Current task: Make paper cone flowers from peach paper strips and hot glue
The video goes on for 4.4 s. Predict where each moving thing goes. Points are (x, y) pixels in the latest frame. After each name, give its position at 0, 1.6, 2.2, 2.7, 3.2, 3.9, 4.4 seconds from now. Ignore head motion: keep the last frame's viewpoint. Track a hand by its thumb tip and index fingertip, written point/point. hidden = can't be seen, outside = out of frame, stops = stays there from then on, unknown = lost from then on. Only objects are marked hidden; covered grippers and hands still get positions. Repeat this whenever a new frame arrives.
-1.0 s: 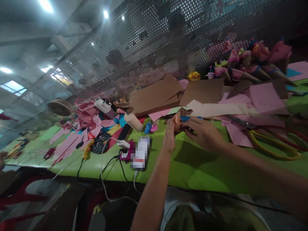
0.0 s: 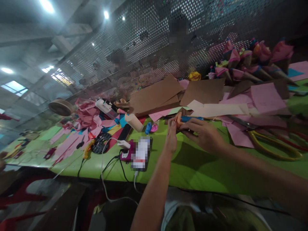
rolled peach paper strip: (179, 119) (177, 119) (178, 117) (177, 118) (178, 118) (183, 121) (186, 124)
right hand: (183, 130)/(178, 132) (183, 130)/(180, 133) (185, 129)/(182, 132) (183, 129)/(181, 133) (187, 125)/(182, 125) (187, 122)/(185, 116) (187, 121)/(189, 123)

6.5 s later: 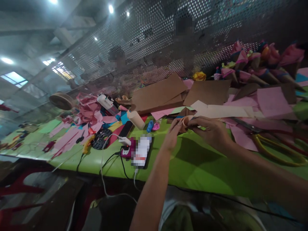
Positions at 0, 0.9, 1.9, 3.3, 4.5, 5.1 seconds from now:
brown paper cone: (182, 127) (177, 119) (184, 127) stops
rolled peach paper strip: (186, 121) (197, 109) hidden hidden hidden hidden
left hand: (182, 121)/(185, 123) (183, 125)/(182, 118) (186, 131)/(188, 120) (189, 134)/(184, 131) (196, 133)/(188, 127) (193, 130)/(185, 123)
right hand: (190, 126)/(186, 128) (198, 117)/(199, 122) (189, 132)/(184, 130) (191, 134)/(186, 136) (192, 133)/(183, 133) (192, 130)/(181, 127)

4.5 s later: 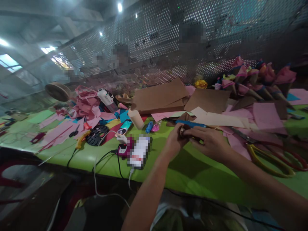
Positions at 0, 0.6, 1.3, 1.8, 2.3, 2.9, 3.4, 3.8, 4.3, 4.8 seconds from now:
brown paper cone: (183, 132) (182, 131) (175, 124) (171, 121) (183, 124) (192, 132) stops
rolled peach paper strip: hidden hidden (177, 122) (172, 119) (183, 123) hidden hidden hidden hidden hidden
pink hot glue gun: hidden hidden outside outside (305, 157) (258, 155) (230, 150) (227, 148) (225, 148) (229, 147)
left hand: (194, 138)/(188, 131) (192, 135)/(185, 127) (182, 128)/(179, 119) (183, 123)/(178, 116) (192, 130)/(189, 123) (202, 142)/(198, 134) (204, 145)/(201, 134) (204, 146)/(201, 135) (205, 146)/(200, 136) (205, 144)/(198, 136)
right hand: (192, 137)/(182, 136) (191, 135)/(181, 131) (201, 124)/(198, 124) outside unknown

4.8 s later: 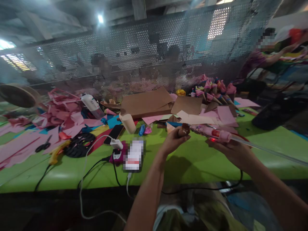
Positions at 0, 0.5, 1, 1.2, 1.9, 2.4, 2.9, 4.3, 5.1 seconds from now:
brown paper cone: (184, 130) (184, 131) (184, 130) (184, 130) (184, 131) (183, 131) (183, 131) (183, 137) (184, 135)
pink hot glue gun: (213, 133) (212, 134) (214, 134) (214, 135) (214, 136) (214, 135) (214, 136) (215, 139) (213, 142)
left hand: (194, 137)/(187, 133) (191, 136)/(185, 133) (188, 136)/(184, 133) (187, 137)/(185, 132) (183, 137)/(185, 131) (182, 136)/(185, 131) (182, 135)/(185, 130) (196, 144)/(188, 134) (197, 144)/(190, 132)
right hand: (205, 140)/(203, 135) (204, 140)/(204, 136) (207, 140)/(207, 139) (208, 141)/(206, 138) (209, 143)/(204, 138) (208, 142)/(206, 140) (208, 143)/(206, 141) (205, 148)/(200, 150) (203, 148)/(209, 150)

